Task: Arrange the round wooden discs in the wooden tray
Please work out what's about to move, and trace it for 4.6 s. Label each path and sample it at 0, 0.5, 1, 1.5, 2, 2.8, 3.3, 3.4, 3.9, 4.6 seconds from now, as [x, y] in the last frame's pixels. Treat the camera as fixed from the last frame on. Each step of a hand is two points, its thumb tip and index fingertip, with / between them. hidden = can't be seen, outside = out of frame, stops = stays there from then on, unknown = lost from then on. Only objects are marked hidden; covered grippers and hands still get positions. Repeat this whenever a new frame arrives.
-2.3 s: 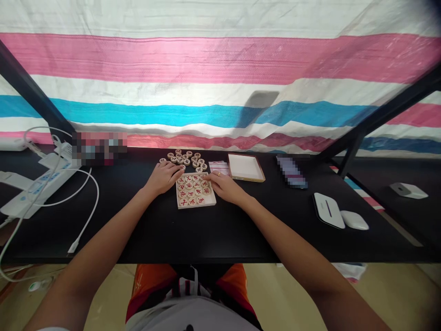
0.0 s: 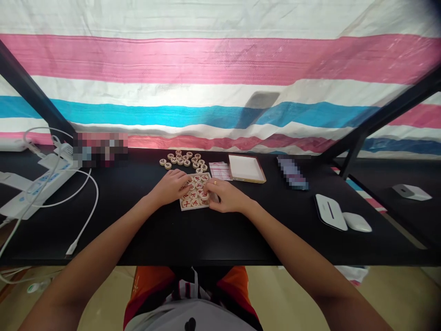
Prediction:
right hand: [211, 201]/[207, 198] [204, 202]/[199, 198] [197, 201]/[199, 196] [212, 200]/[205, 197] [213, 202]/[207, 197] [208, 198]/[200, 191] [209, 184]/[205, 183] stops

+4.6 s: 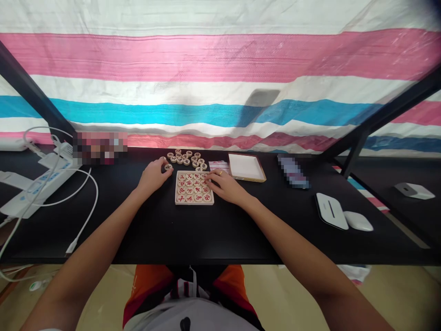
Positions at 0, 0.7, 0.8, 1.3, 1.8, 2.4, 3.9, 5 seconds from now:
wooden disc with black character: [168, 167] [194, 182] [196, 182] [206, 175] stops
wooden disc with black character: [163, 159] [163, 159] [163, 159] [163, 160] [164, 160] [167, 169] hidden [196, 177]
left hand: [172, 169]/[169, 167] [199, 190]/[191, 188] [201, 191]/[190, 191] [170, 168]/[170, 160] [168, 170]/[167, 161] [169, 171]/[168, 172] [180, 176]/[182, 175] [178, 178]/[184, 173]
right hand: [208, 183]/[203, 181] [201, 193]/[199, 190] [200, 194]/[199, 192] [209, 182]/[209, 180] [207, 181]/[206, 181] [208, 181]/[204, 178] [205, 187]/[203, 183] [218, 178]/[203, 167]

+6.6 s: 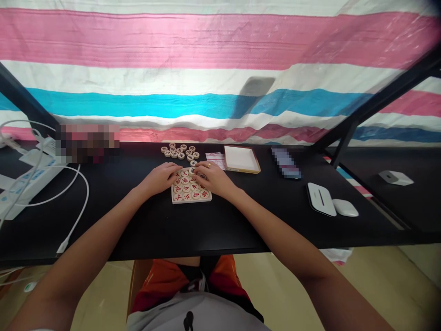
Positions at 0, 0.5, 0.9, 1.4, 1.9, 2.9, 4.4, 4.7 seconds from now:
wooden disc with black character: [194, 163] [194, 163] [196, 161] [201, 157] [206, 162] [195, 177] hidden hidden
left hand: [175, 173]/[182, 169] [174, 174]/[183, 169] [174, 176]/[182, 170] [176, 174]/[182, 170] [176, 175]/[182, 171] [175, 175]/[182, 171] [189, 189]/[194, 185] [191, 191]/[195, 185]
right hand: [193, 176]/[193, 174] [216, 170]/[197, 161] [212, 171]/[194, 162] [211, 168]/[198, 157] [208, 166]/[201, 163] [197, 178]/[193, 178] [204, 161]/[191, 155] [199, 161]/[197, 159]

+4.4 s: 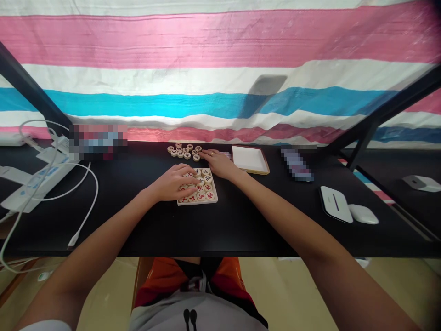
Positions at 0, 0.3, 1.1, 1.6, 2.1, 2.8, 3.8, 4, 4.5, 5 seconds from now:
wooden disc with black character: [203, 154] [206, 159] [208, 184] stops
left hand: [196, 189]/[201, 185] [198, 191]/[201, 185] [186, 174]/[188, 170] [186, 173]/[187, 169] [188, 176]/[191, 173] [193, 185]/[196, 180] [196, 189]/[199, 184] [189, 173]/[193, 171] [183, 171]/[184, 170] [182, 170]/[184, 170]
right hand: [210, 161]/[198, 154] [206, 161]/[204, 159] [207, 192]/[207, 190] [207, 190]/[204, 184] [218, 175]/[209, 175] [217, 178]/[208, 177] [209, 185]/[205, 178] [215, 172]/[208, 169] [213, 163]/[202, 161] [206, 160]/[199, 160]

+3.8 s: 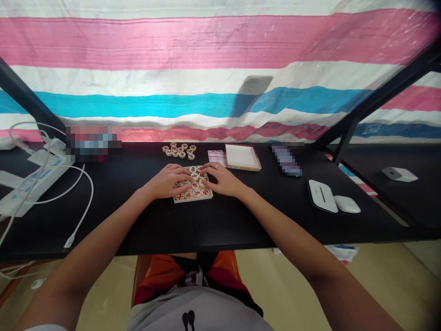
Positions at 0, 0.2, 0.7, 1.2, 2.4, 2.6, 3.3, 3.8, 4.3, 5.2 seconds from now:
wooden disc with black character: [191, 156] [191, 156] [191, 156] [196, 155] [196, 184] [196, 183] hidden hidden hidden hidden
wooden disc with black character: [169, 153] [169, 153] [169, 153] [169, 153] [169, 153] [169, 153] [169, 153] [165, 156] [164, 163] [187, 176]
left hand: [190, 187]/[194, 182] [184, 172]/[188, 169] [178, 170]/[179, 169] [177, 169]/[179, 169] [177, 169]/[179, 170] [178, 170]/[180, 170] [167, 165]/[171, 158] [167, 164]/[170, 157] [165, 164]/[167, 162] [186, 180]/[190, 175]
right hand: [203, 182]/[199, 176] [208, 170]/[202, 168] [207, 161]/[197, 160] [200, 159]/[194, 159] [196, 188]/[195, 189] [197, 187]/[194, 184] [199, 181]/[196, 170] [201, 173]/[195, 169] stops

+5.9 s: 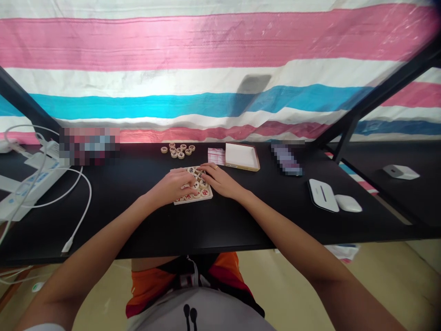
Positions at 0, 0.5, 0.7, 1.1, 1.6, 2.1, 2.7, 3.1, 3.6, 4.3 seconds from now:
wooden disc with black character: [188, 152] [188, 152] [188, 152] [188, 152] [195, 155] [194, 155] [193, 156] [203, 168] [207, 193] hidden
left hand: [198, 192]/[191, 189] [195, 188]/[197, 186] [181, 176]/[183, 172] [175, 171]/[180, 170] [175, 171]/[180, 170] [174, 170]/[180, 170] [175, 171]/[180, 171] [175, 171]/[180, 171] [175, 171]/[180, 171] [167, 163]/[171, 157]
right hand: [202, 175]/[196, 170] [206, 171]/[200, 167] [208, 166]/[198, 161] [196, 155]/[187, 153] [201, 157]/[198, 157] [198, 158]/[194, 159] [192, 159]/[188, 159] [203, 171]/[200, 166] [209, 196]/[208, 196] [203, 192]/[195, 191]

